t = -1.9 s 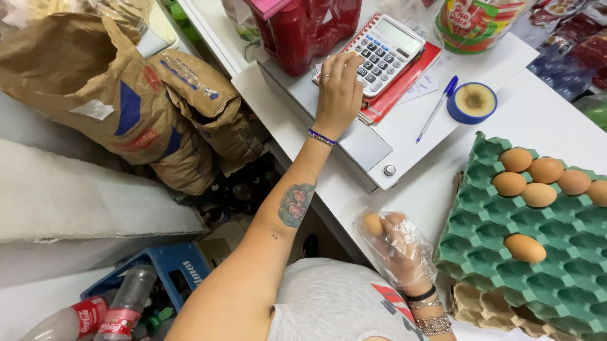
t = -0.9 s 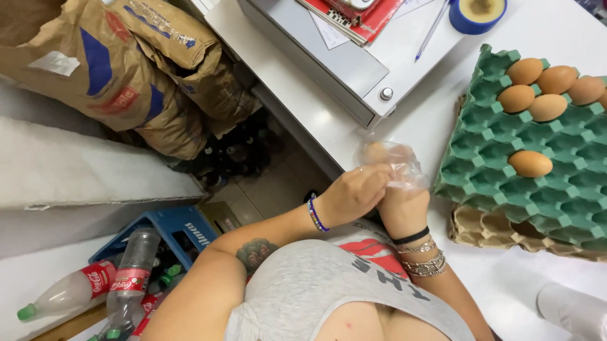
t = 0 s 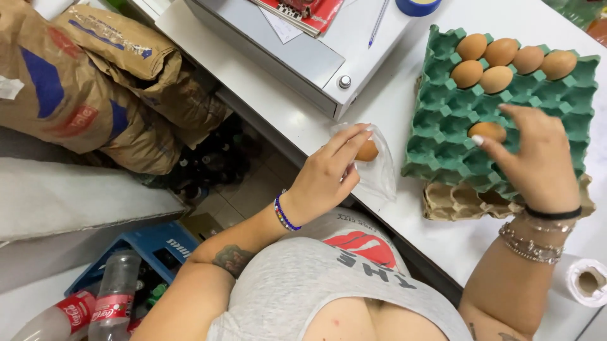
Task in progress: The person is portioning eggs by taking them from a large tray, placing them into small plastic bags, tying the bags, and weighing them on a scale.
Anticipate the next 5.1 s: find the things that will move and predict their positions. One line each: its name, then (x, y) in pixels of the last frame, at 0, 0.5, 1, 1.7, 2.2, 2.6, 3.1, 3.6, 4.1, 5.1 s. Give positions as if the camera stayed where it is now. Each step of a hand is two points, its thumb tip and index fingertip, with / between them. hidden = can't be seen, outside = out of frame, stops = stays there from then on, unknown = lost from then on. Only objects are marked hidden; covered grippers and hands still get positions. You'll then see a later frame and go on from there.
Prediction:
clear plastic bag of eggs: (374, 161) (376, 158) (372, 157) (361, 138) (361, 136) (385, 130) (388, 136) (378, 137) (372, 132) (366, 129)
pale brown egg: (496, 80) (495, 80) (457, 127) hidden hidden hidden hidden hidden hidden hidden
brown egg: (366, 151) (368, 148) (366, 146) hidden hidden hidden (372, 139) (367, 139) hidden hidden
left hand: (349, 163)/(371, 134) (357, 165)/(370, 142) (349, 165)/(371, 135) (359, 172)/(390, 142) (359, 167)/(393, 141) (358, 142)/(388, 113) (358, 142)/(386, 115) (343, 156)/(372, 120) (348, 155)/(376, 117) (352, 157)/(389, 128)
right hand: (478, 139)/(503, 105) (496, 79)/(506, 74) (448, 142)/(472, 114) (374, 151)/(368, 147) (365, 143)/(360, 144) (379, 155)/(378, 160) (478, 93)/(477, 60) (476, 85)/(486, 65) (361, 149)/(360, 144) (329, 136)/(323, 130)

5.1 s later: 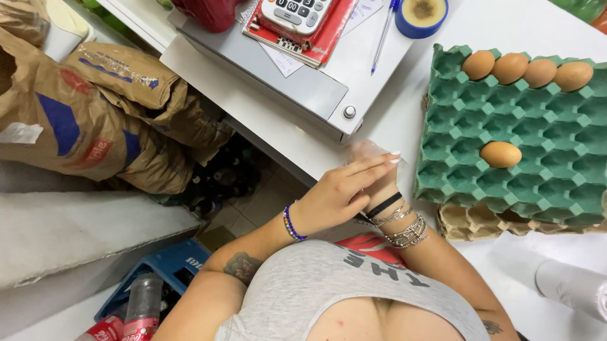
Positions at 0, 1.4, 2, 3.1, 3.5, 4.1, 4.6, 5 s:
clear plastic bag of eggs: (375, 159) (382, 170) (373, 160) (390, 170) (389, 176) (392, 178) (385, 178) (380, 171)
brown egg: (478, 65) (457, 122) hidden hidden hidden hidden hidden hidden
brown egg: (510, 68) (510, 68) (510, 68) (509, 67) (529, 67) (386, 189) (391, 191) (371, 185)
left hand: (363, 191)/(399, 163) (355, 181)/(377, 143) (361, 187)/(383, 150) (355, 184)/(380, 150) (356, 195)/(383, 158) (361, 201)/(391, 158) stops
right hand: (337, 165)/(331, 158) (449, 139)/(457, 100) (366, 177)/(378, 173) (513, 84)/(516, 67) (515, 85)/(538, 48) (378, 206)/(387, 175) (376, 207)/(393, 182) (369, 202)/(381, 182)

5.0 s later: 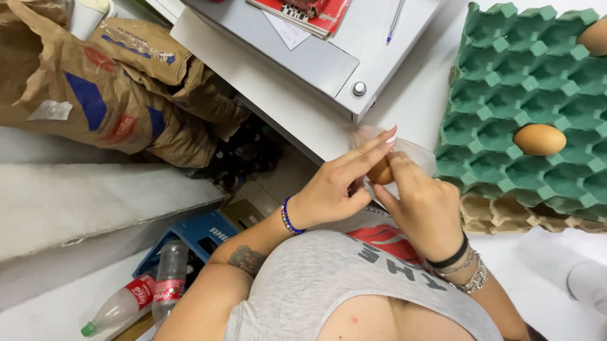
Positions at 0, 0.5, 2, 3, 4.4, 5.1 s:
clear plastic bag of eggs: (391, 156) (381, 151) (365, 171) (370, 171) (346, 172) (365, 176)
brown egg: (381, 170) hidden (346, 153) (357, 155) hidden hidden
left hand: (364, 184)/(399, 142) (360, 183)/(391, 143) (323, 171)/(370, 153) (325, 169)/(366, 156) (333, 148)/(324, 162) (366, 166)/(372, 152)
right hand: (380, 188)/(394, 167) (363, 167)/(372, 163) (372, 216)/(373, 215) (385, 218)/(386, 221) (395, 173)/(383, 179) (379, 164)/(369, 174)

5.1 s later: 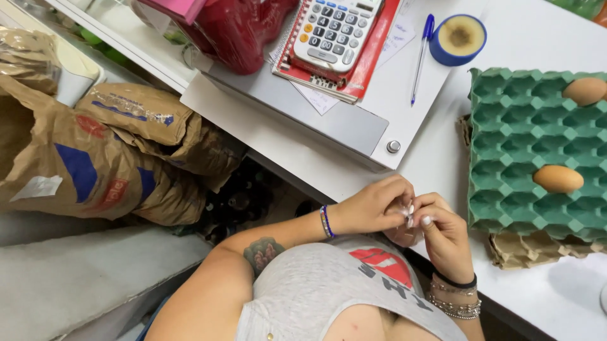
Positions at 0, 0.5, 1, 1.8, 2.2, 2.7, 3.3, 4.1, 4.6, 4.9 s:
clear plastic bag of eggs: (406, 227) (412, 220) (418, 223) (408, 226) (409, 235) (406, 233) (407, 228) (400, 224) (409, 217) (408, 218)
left hand: (404, 217)/(408, 203) (407, 212)/(409, 217) (410, 216)/(410, 215) (393, 215)/(395, 220) (425, 234)/(427, 229) (417, 225)/(417, 223) (408, 236)/(422, 220) (413, 208)/(419, 208) (407, 197)/(410, 198) (413, 208)/(412, 205)
right hand: (421, 216)/(408, 225) (425, 222)/(414, 223) (429, 231)/(420, 233) (441, 241)/(435, 253) (411, 235)/(415, 229) (408, 235)/(413, 233) (416, 239)/(421, 244) (416, 223)/(411, 223) (432, 230)/(421, 231) (421, 223)/(425, 227)

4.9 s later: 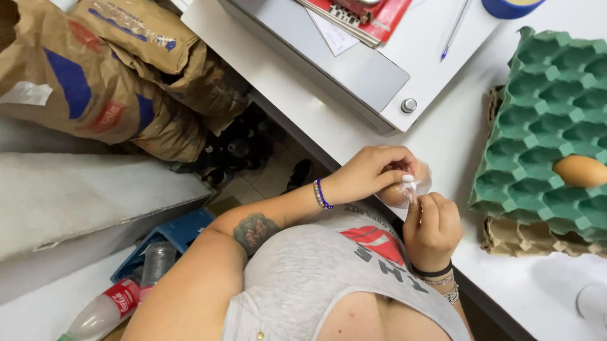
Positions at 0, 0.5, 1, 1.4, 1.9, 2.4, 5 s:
clear plastic bag of eggs: (406, 186) (415, 197) (414, 195) (403, 195) outside outside outside
left hand: (413, 176)/(414, 173) (424, 186)/(415, 187) (420, 193)/(425, 178) (377, 199)/(412, 166) outside outside outside
right hand: (418, 193)/(421, 198) (407, 206)/(408, 220) (396, 208)/(419, 207) (388, 212)/(433, 192) outside outside unknown

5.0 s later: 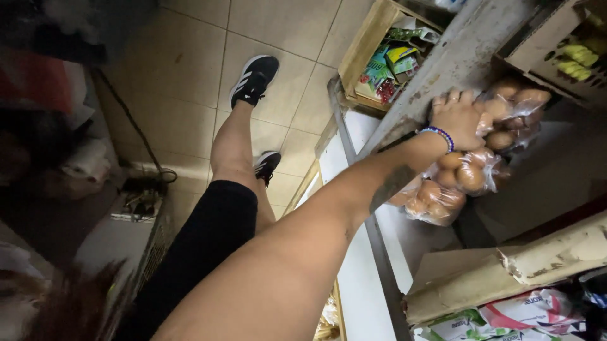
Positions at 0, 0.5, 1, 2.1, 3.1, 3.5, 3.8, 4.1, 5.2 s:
clear plastic bag of eggs: (477, 121) (458, 115) hidden hidden hidden hidden hidden hidden hidden
left hand: (480, 141)/(479, 103) (389, 104)/(393, 85) (261, 238)/(265, 229) (244, 312)/(244, 308) outside outside outside outside outside

